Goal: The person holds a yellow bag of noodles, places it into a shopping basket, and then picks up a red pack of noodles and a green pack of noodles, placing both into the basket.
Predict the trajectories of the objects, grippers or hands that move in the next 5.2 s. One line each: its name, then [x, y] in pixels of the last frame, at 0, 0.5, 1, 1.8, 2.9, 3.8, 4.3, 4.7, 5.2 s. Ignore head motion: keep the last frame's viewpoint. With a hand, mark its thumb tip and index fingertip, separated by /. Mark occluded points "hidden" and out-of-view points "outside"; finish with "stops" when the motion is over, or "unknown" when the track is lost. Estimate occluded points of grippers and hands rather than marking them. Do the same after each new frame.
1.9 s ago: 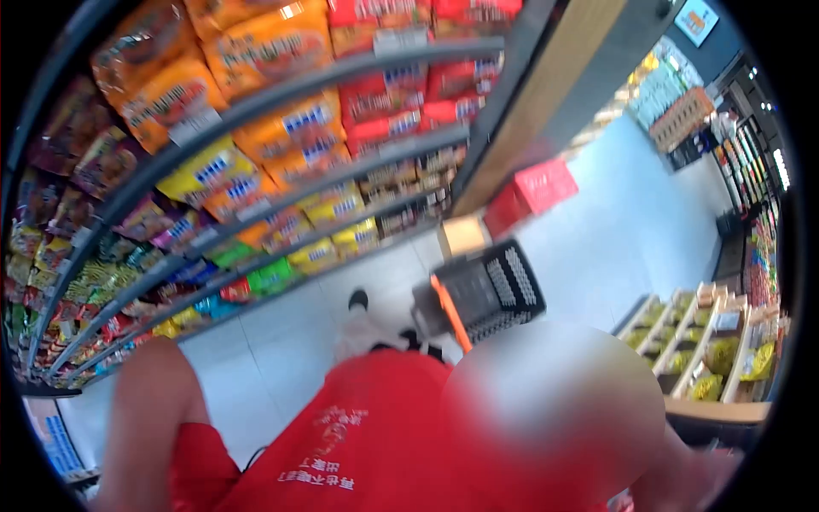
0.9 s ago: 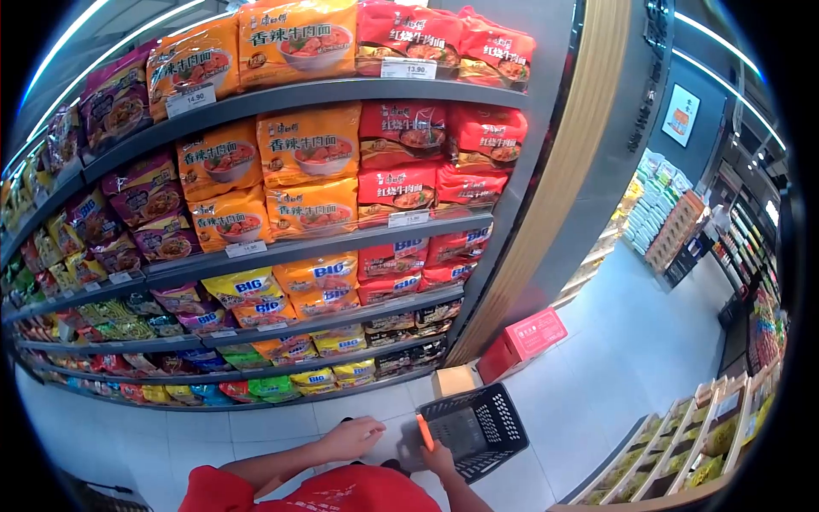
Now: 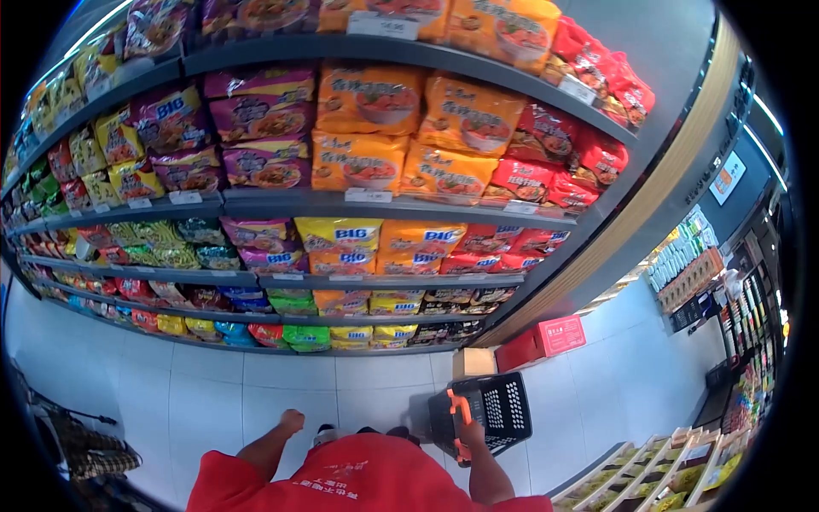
black shopping basket with orange handle: [484, 413] [456, 420] [442, 422] [448, 421] [457, 424] [453, 426] [441, 421] [416, 425] [412, 430]
left hand: [301, 416]/[303, 420] [285, 422]/[287, 424] [288, 407]/[289, 412] [269, 429]/[269, 431] [313, 403]/[313, 407] [280, 441]/[282, 445] [256, 441]/[259, 443] [226, 467]/[223, 471] [235, 455]/[235, 466]
right hand: [460, 424]/[465, 428] [431, 426]/[438, 429] [411, 433]/[419, 437] [404, 437]/[414, 433] [411, 429]/[413, 433] [407, 425]/[408, 428] [395, 441]/[400, 438] [376, 476]/[382, 475] [371, 479]/[377, 475]

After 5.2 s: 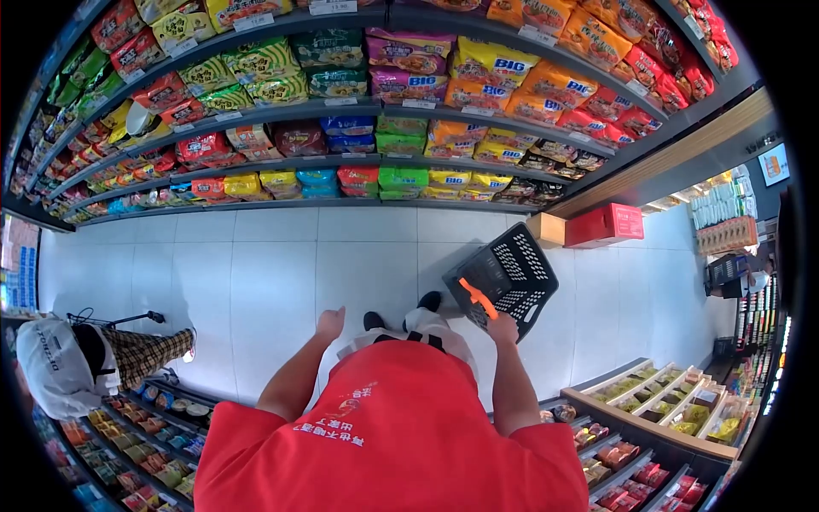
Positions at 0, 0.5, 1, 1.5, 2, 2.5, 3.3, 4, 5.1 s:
green multipack of instant noodles: [402, 127] [402, 127] [402, 127] [402, 127] [395, 136] [395, 143] [401, 138] [397, 197] [449, 196]
left hand: [343, 308]/[339, 323] [319, 317]/[320, 318] [413, 256]/[411, 258] [386, 178]/[376, 169] [381, 139]/[376, 132] [362, 134]/[362, 131] [378, 136]/[374, 130] [361, 211]/[360, 207] [420, 182]/[430, 190]
right hand: [494, 320]/[497, 317] [497, 300]/[502, 301] [493, 284]/[501, 288] [454, 200]/[458, 194] [420, 126]/[427, 120] [411, 129]/[424, 126] [420, 132]/[424, 140] [438, 191]/[437, 201] [494, 221]/[496, 203]

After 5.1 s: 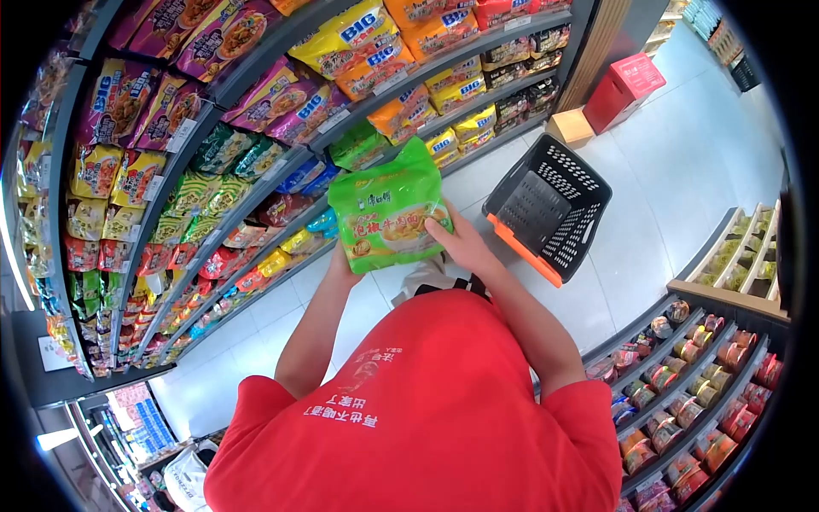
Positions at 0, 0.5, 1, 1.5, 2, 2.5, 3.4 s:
green multipack of instant noodles: [389, 209] [395, 204] [392, 204] [390, 207] [394, 204] [403, 204] [460, 218]
left hand: [350, 217]/[372, 211] [351, 213]/[370, 209] [347, 215]/[368, 210] [347, 216]/[368, 213] [348, 215]/[369, 211] [358, 211]/[380, 209] [405, 204]/[428, 222]
right hand: [429, 221]/[432, 190] [440, 215]/[440, 191] [449, 208]/[436, 197] [451, 211]/[439, 192] [458, 209]/[444, 192] [464, 209]/[449, 198] [519, 233]/[501, 224]

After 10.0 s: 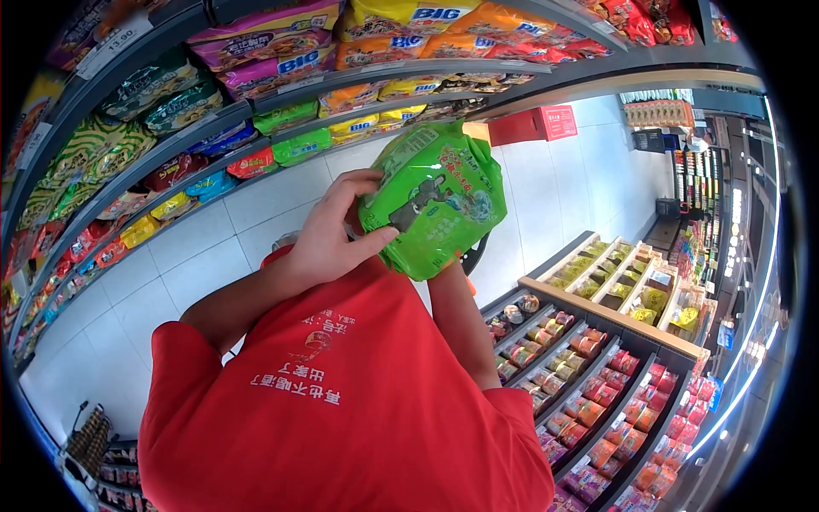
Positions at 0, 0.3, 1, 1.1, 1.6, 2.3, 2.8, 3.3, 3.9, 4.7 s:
black shopping basket with orange handle: [475, 253] [475, 253] [475, 253] [475, 253] [475, 253] [459, 203] [445, 208] [479, 188] [534, 215] [512, 288]
green multipack of instant noodles: [433, 198] [430, 195] [388, 170] [394, 180] [489, 208] [456, 189] [434, 180] stops
left hand: [389, 234]/[378, 194] [380, 210]/[370, 172] [336, 148]/[370, 158] [349, 149]/[377, 158] [458, 168]/[465, 181] [445, 213]/[440, 209] [438, 214]/[432, 208] [462, 213]/[455, 208] [376, 238]/[368, 239] [416, 372]/[422, 365]

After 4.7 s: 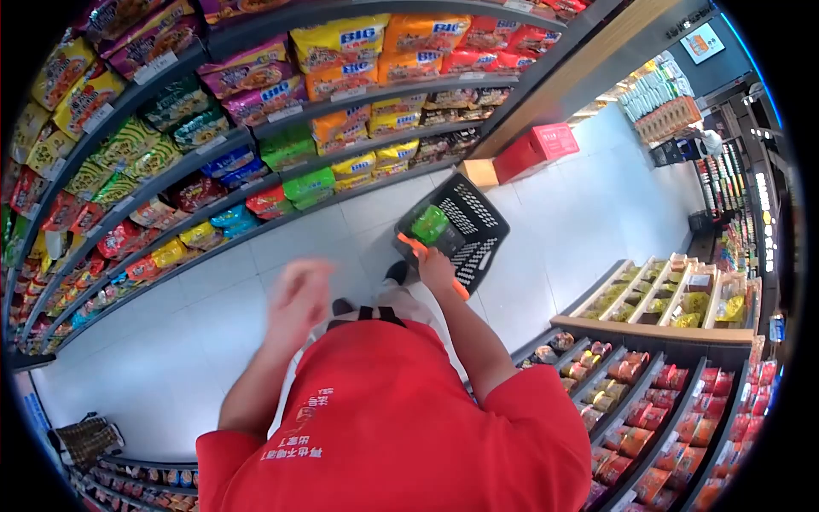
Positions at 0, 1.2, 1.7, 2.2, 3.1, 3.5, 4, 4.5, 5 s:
black shopping basket with orange handle: [454, 234] [459, 229] [472, 217] [480, 212] [486, 208] stops
left hand: [314, 283]/[323, 281] outside outside unknown
right hand: [421, 251]/[430, 257] [426, 248]/[437, 253] [436, 224]/[445, 230] [445, 215]/[453, 218] stops

